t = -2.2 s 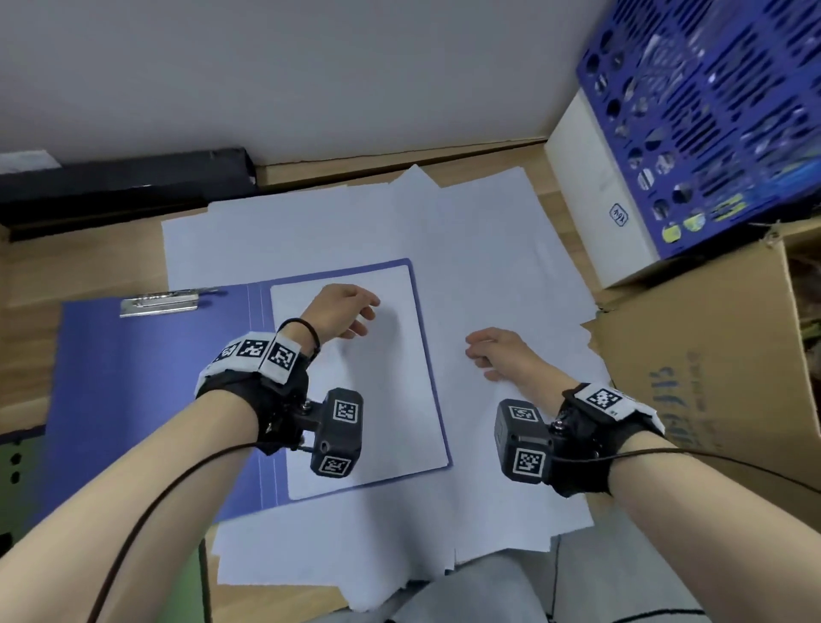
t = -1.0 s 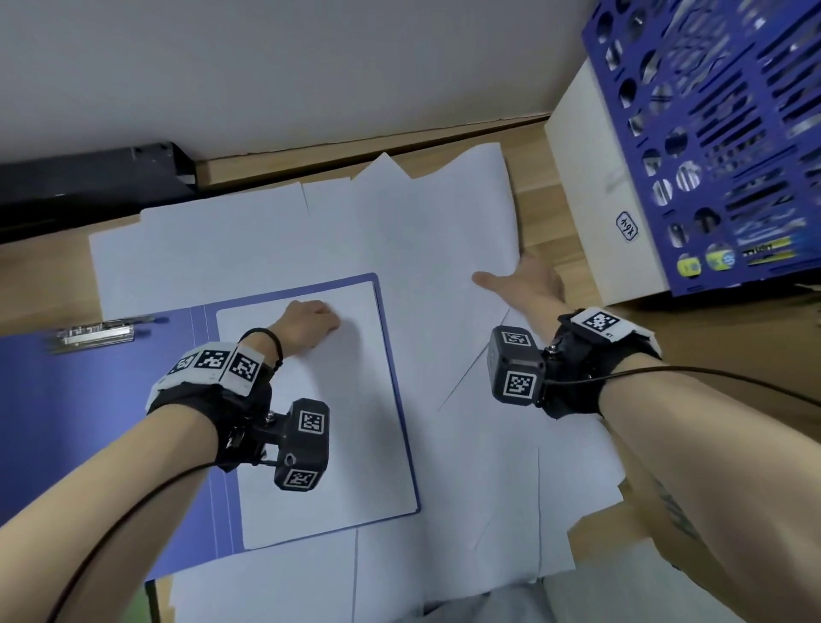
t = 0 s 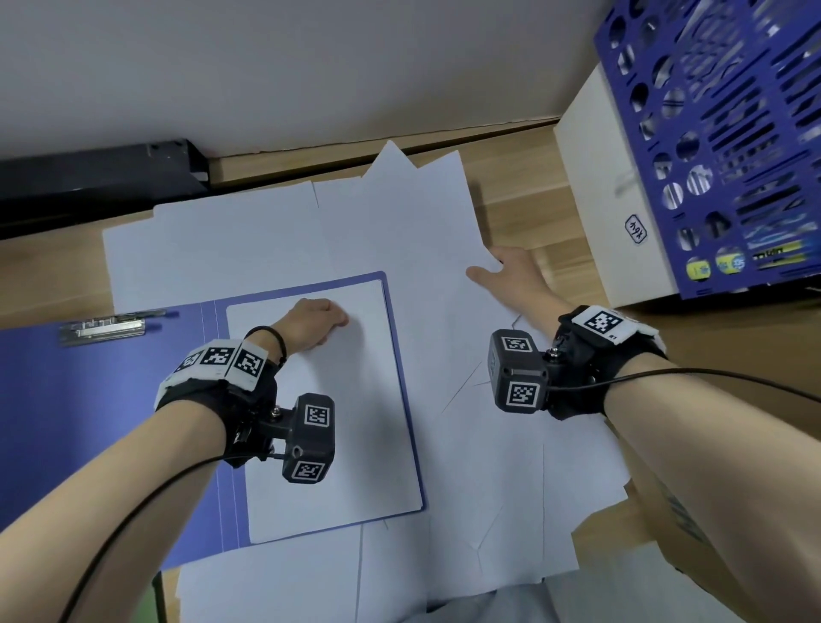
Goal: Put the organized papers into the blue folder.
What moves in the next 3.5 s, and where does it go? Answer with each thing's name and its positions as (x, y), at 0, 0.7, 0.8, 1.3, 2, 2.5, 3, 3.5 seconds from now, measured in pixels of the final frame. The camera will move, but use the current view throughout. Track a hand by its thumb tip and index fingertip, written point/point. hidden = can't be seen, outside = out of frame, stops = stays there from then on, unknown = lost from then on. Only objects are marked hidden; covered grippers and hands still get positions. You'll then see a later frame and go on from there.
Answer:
stack of white papers: (423, 257) (430, 258) (416, 260) (240, 180) (276, 372) (292, 412) (326, 410) (326, 382)
left hand: (343, 316)/(347, 325) (328, 349)/(334, 340) (317, 356)/(327, 348) (265, 324)/(243, 293) (143, 350)/(154, 358) (208, 410)/(220, 389) (261, 397)/(237, 357) (283, 371)/(281, 340)
right hand: (468, 267)/(464, 261) (526, 244)/(543, 272) (507, 240)/(537, 273) (353, 163)/(395, 235) (399, 339)/(390, 343) (404, 402)/(397, 413) (390, 423)/(386, 406) (399, 418)/(396, 407)

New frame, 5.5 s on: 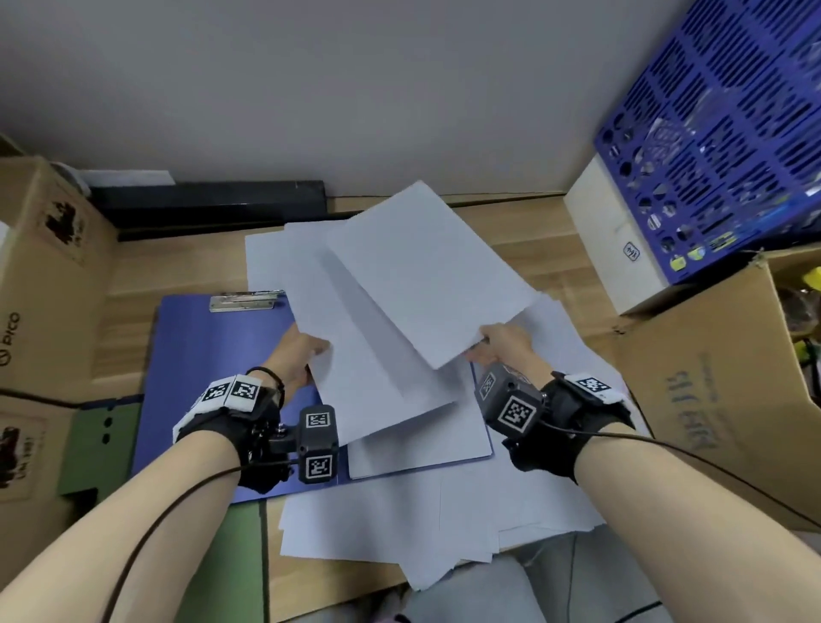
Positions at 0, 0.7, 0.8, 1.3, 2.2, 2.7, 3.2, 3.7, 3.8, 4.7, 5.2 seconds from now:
stack of white papers: (398, 308) (391, 345) (400, 342) (431, 341) (420, 317) (420, 316) (421, 319) (414, 359) (412, 367) (381, 371) (395, 384)
left hand: (331, 351)/(341, 326) (361, 349)/(359, 345) (375, 353)/(365, 354) (393, 336)/(389, 324) (385, 320)/(383, 312) (385, 322)/(385, 313) (387, 322)/(385, 310) (375, 353)/(375, 346) (371, 360)/(373, 354) (334, 368)/(340, 355) (343, 371)/(347, 379)
right hand: (486, 335)/(486, 331) (450, 373)/(446, 381) (476, 371)/(474, 375) (546, 369)/(562, 359) (518, 316)/(550, 294) (517, 314)/(556, 288) (523, 320)/(525, 316) (583, 282)/(578, 268) (596, 254)/(589, 237) (484, 100)/(506, 89) (470, 290)/(478, 287)

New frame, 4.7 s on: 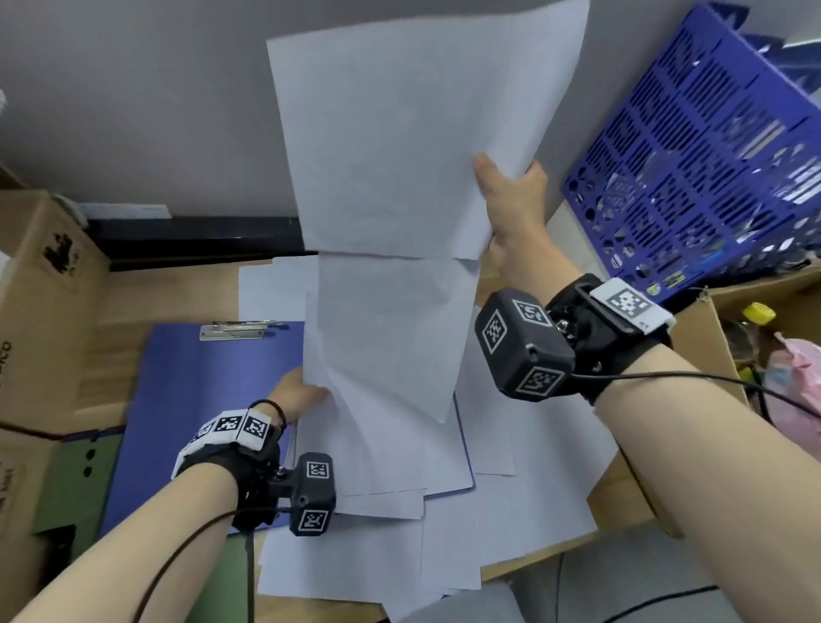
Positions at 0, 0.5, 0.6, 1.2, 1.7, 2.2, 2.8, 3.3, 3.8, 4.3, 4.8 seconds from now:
stack of white papers: (372, 398) (386, 410) (385, 406) (379, 390) (386, 404) (388, 397) (398, 363) (405, 294) (411, 299) (418, 290) (413, 296)
left hand: (326, 395)/(332, 382) (337, 398)/(339, 406) (357, 413)/(353, 399) (312, 394)/(308, 385) (358, 375)/(354, 373) (353, 382)/(348, 367) (362, 354)/(354, 339) (369, 294)/(354, 266) (341, 304)/(345, 288) (347, 307)/(357, 295) (361, 319)/(363, 283)
right hand: (470, 159)/(489, 151) (457, 321)/(463, 318) (454, 325)/(459, 324) (467, 345)/(476, 334) (415, 356)/(409, 347) (448, 355)/(453, 342) (449, 358)/(449, 362) (463, 299)/(462, 277) (481, 309)/(470, 284) (483, 304)/(477, 289) (463, 321)/(460, 299)

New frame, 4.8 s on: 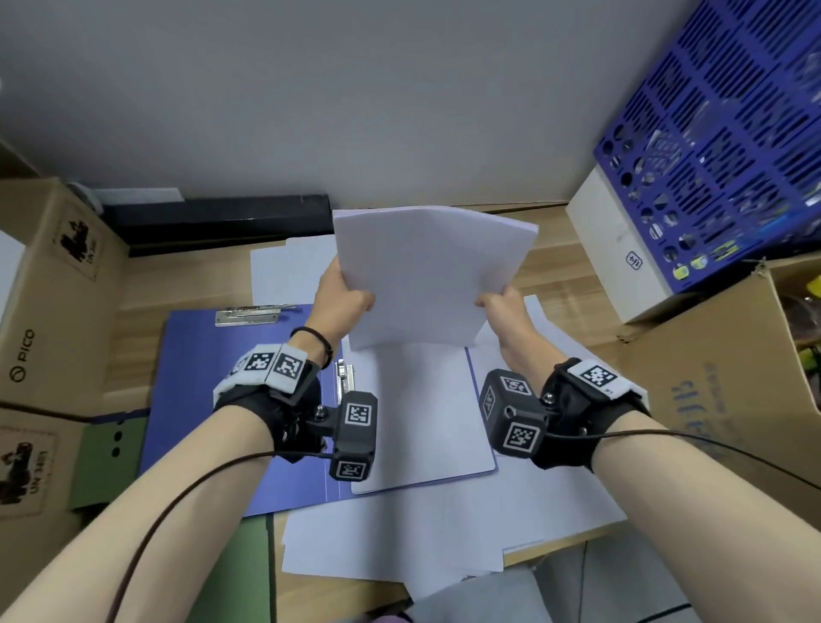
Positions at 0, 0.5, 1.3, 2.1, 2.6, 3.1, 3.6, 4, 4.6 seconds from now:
stack of white papers: (426, 276) (426, 273) (368, 322) (299, 430) (268, 416) (262, 401) (265, 395) (271, 396) (271, 409)
left hand: (370, 302)/(373, 264) (360, 289)/(373, 278) (301, 328)/(313, 298) (221, 447)/(214, 422) (189, 432)/(207, 417) (191, 405)/(192, 390) (192, 377)/(186, 354) (214, 347)/(200, 322) (296, 311)/(304, 300)
right hand: (481, 302)/(478, 278) (496, 298)/(481, 273) (442, 315)/(419, 307) (355, 373)/(353, 377) (323, 364)/(322, 365) (320, 354)/(319, 355) (332, 340)/(328, 339) (353, 324)/(352, 327) (359, 326)/(372, 333)

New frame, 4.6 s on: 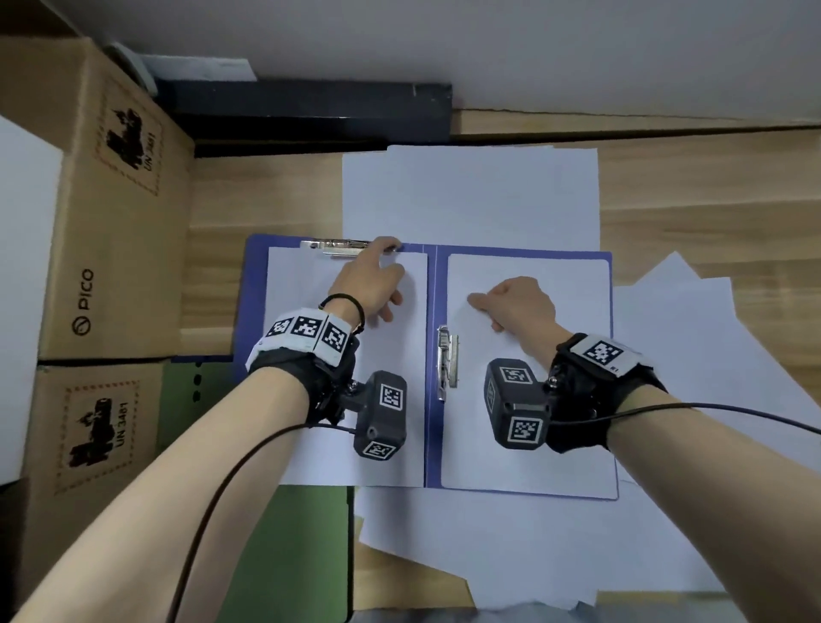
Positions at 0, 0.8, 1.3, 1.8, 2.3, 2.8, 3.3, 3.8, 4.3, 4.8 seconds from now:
blue folder: (434, 365) (434, 365) (434, 365) (434, 365) (447, 363) (455, 392) (530, 363) (530, 348) (519, 351) (562, 278)
stack of white papers: (349, 366) (349, 366) (349, 366) (349, 366) (349, 366) (369, 403) hidden hidden hidden hidden
left hand: (396, 264)/(405, 246) (295, 243)/(311, 241) (303, 251)/(292, 246) (258, 295)/(250, 270) (254, 362)/(262, 346) (264, 333)/(279, 309) (495, 321)/(503, 310) (444, 381)/(451, 387) (476, 390)/(460, 366) (520, 296)/(487, 274)
right hand: (470, 290)/(487, 303) (449, 268)/(455, 295) (447, 263)/(454, 293) (456, 296)/(454, 297) (475, 343)/(470, 342) (458, 339)/(449, 336) (605, 316)/(550, 363) (637, 406)/(628, 410) (610, 430)/(593, 422) (691, 396)/(672, 392)

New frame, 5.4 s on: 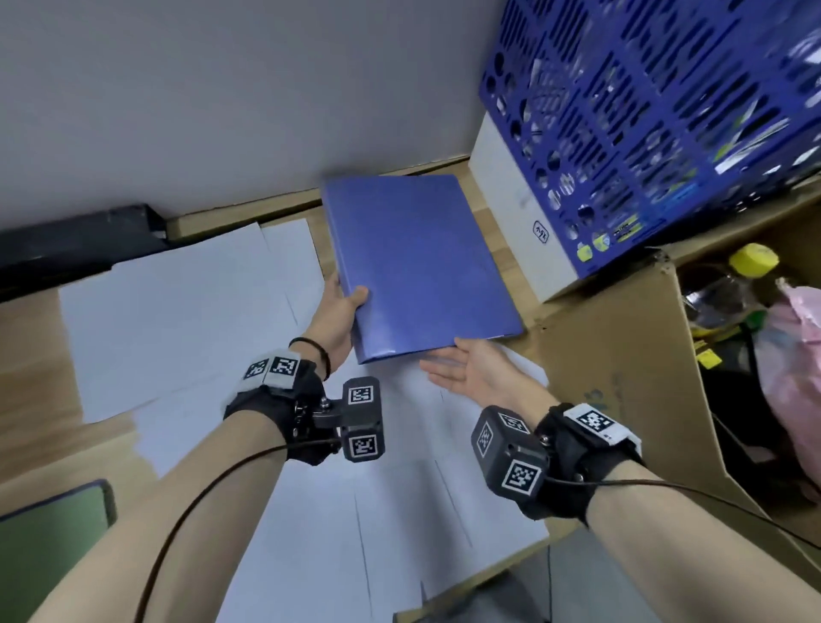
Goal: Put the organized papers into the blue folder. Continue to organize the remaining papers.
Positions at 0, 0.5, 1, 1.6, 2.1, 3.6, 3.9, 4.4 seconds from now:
blue folder: (418, 265) (439, 258) stops
loose white paper sheets: (391, 443) (391, 443) (391, 443) (330, 494) (339, 496) (339, 500) (334, 514) (333, 522)
left hand: (368, 292)/(358, 272) (400, 305)/(398, 281) (316, 356)/(323, 328) (253, 479)/(270, 437) (278, 452)/(262, 397) (278, 438)/(266, 405) (272, 453)/(254, 438) (276, 471)/(261, 469)
right hand: (455, 339)/(434, 339) (485, 335)/(475, 332) (477, 394)/(477, 370) (418, 484)/(431, 442) (451, 449)/(471, 422) (418, 415)/(459, 399) (411, 415)/(448, 402) (401, 429)/(440, 416)

